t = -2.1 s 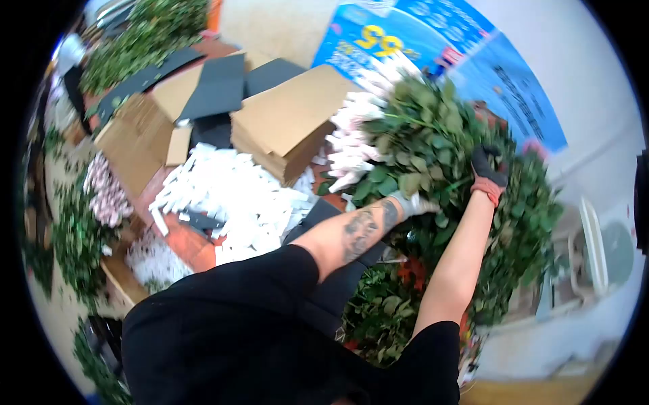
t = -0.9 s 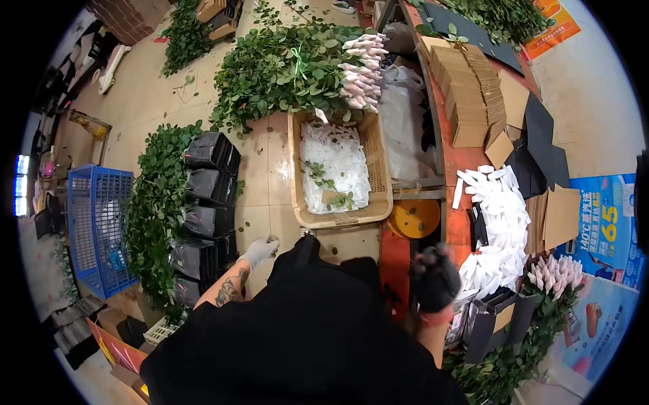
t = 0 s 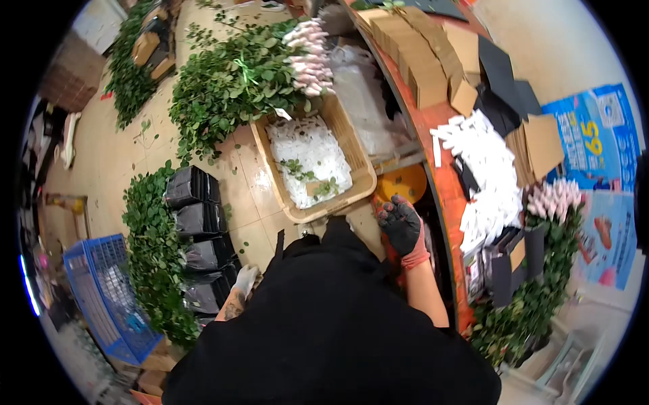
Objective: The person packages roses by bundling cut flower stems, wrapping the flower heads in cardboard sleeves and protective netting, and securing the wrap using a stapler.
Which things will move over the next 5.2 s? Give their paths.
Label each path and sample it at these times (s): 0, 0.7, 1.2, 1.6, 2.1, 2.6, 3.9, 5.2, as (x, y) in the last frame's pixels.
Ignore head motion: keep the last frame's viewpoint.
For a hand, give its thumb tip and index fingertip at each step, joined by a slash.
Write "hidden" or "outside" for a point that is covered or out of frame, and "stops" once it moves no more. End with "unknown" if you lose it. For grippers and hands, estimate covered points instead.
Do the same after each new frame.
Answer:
left hand: (258, 268)/(259, 269) (305, 233)/(301, 234) (466, 245)/(452, 245) (484, 232)/(470, 233) (485, 249)/(473, 251) (479, 287)/(472, 287) (421, 239)/(438, 239) (281, 268)/(285, 261)
right hand: (405, 206)/(398, 198) (420, 306)/(414, 301) (460, 305)/(457, 301) (442, 290)/(438, 287) (429, 307)/(426, 305) (405, 329)/(404, 327) (373, 286)/(373, 286) (369, 293)/(373, 290)

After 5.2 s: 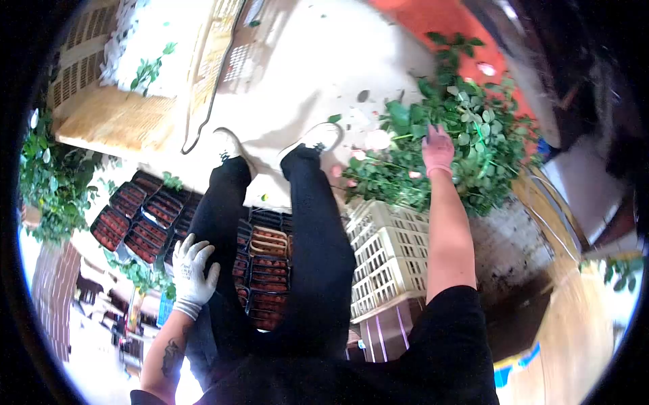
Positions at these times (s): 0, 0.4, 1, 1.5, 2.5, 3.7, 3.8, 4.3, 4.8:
pink rose without netting: (431, 127) (520, 213) (526, 214) (576, 216) hidden hidden hidden hidden hidden
left hand: (215, 267)/(210, 249) (205, 278)/(203, 264) (201, 288)/(201, 278) (178, 253)/(183, 241) unknown
right hand: (429, 137)/(433, 126) (497, 219)/(498, 216) (538, 221)/(533, 210) (559, 247)/(557, 238) unknown

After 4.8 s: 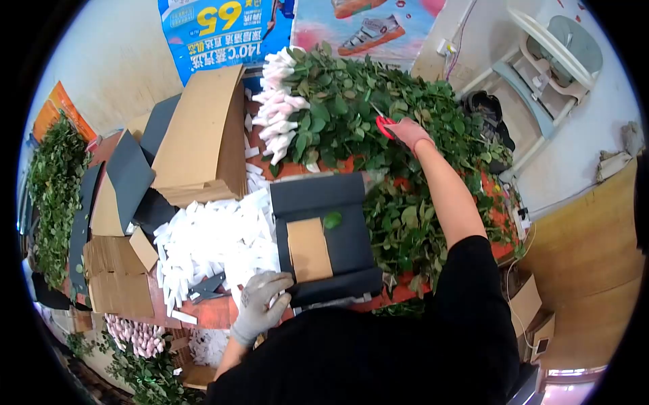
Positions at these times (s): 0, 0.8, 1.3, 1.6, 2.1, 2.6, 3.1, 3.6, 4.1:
red-handled scissors: (383, 124) (485, 284) (456, 395) hidden hidden hidden hidden hidden hidden
long-stemmed pink rose: hidden hidden hidden hidden hidden (331, 74) (324, 67) (412, 25) (619, 114)
long-stemmed pink rose: hidden hidden hidden hidden hidden (331, 70) (323, 62) (410, 19) (620, 109)
long-stemmed pink rose: hidden hidden hidden hidden hidden hidden hidden (409, 30) (608, 114)
left hand: (288, 296)/(290, 283) (348, 290)/(342, 276) (336, 281)/(343, 273) (319, 285)/(325, 272) (291, 288)/(291, 276) (279, 258)/(278, 245) (279, 250)/(279, 238) (274, 252)/(275, 239) (293, 250)/(293, 237)
right hand: (384, 125)/(397, 129) (489, 300)/(492, 294) (496, 367)/(504, 363) (430, 176)/(428, 163) (335, 99)/(332, 91) (349, 78)/(346, 64) (331, 79)/(332, 59) (416, 27)/(414, 17) unknown

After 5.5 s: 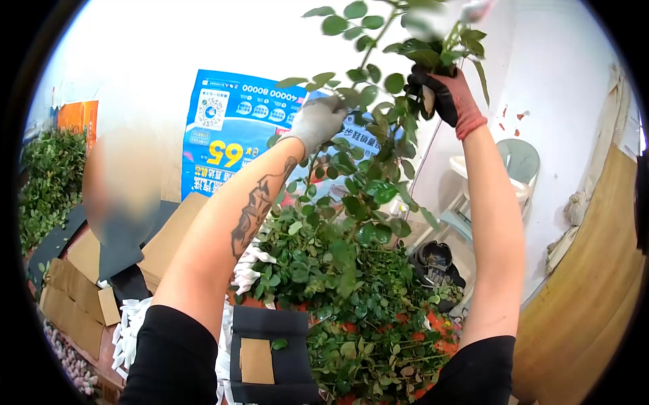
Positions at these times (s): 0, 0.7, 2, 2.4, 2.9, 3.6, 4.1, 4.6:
long-stemmed pink rose: (424, 91) (500, 175) (285, 374) (285, 374) (285, 374) (285, 374) (282, 376) (283, 380)
long-stemmed pink rose: (418, 83) (499, 169) (273, 357) (274, 358) stops
long-stemmed pink rose: (347, 93) (277, 125) (287, 276) stops
left hand: (344, 111)/(337, 111) (293, 147)/(293, 141) (244, 360)/(239, 349) (242, 376)/(242, 367) (245, 376)/(249, 368) (248, 367)/(253, 359) (240, 375)/(239, 370) (197, 353)/(199, 347)
right hand: (418, 70)/(418, 61) (529, 140)/(533, 127) (289, 361)/(280, 340) (274, 365)/(264, 350) (276, 366)/(265, 358) (272, 380)/(267, 367) stops

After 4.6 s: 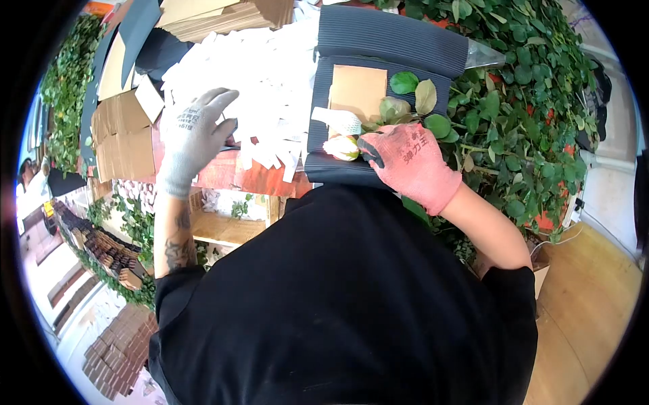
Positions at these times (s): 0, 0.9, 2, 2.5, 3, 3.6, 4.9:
long-stemmed pink rose: (393, 127) (392, 124) (431, 137) stops
long-stemmed pink rose: outside outside outside outside hidden (443, 120) (411, 112)
white net sleeve: outside outside outside outside (344, 24) (352, 101) (340, 105)
left hand: (245, 120)/(248, 107) (321, 135)/(323, 115) (357, 155)/(357, 124) (358, 156)/(356, 129) (355, 156)/(357, 129) (356, 157)/(359, 131) (328, 122)/(335, 101)
right hand: (376, 159)/(368, 141) (383, 134)/(366, 117) (467, 26)/outside outside unknown

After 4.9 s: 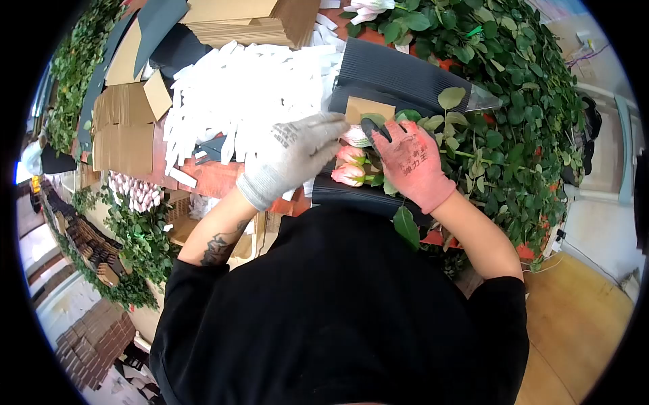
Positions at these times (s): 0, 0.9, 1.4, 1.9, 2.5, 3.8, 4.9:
long-stemmed pink rose: (411, 145) (440, 154) (419, 152) stops
long-stemmed pink rose: hidden hidden (463, 9) outside hidden (421, 129) (423, 136)
white net sleeve: hidden hidden outside hidden hidden (357, 114) hidden
left hand: (343, 150)/(351, 131) (365, 168)/(374, 133) (366, 171)/(368, 136) (367, 172)/(372, 137) (366, 170)/(371, 138) (359, 173)/(366, 140) (289, 112)/(294, 87)
right hand: (388, 153)/(378, 131) (428, 120)/(422, 106) (470, 16)/(469, 14) (552, 28)/(554, 23) unknown

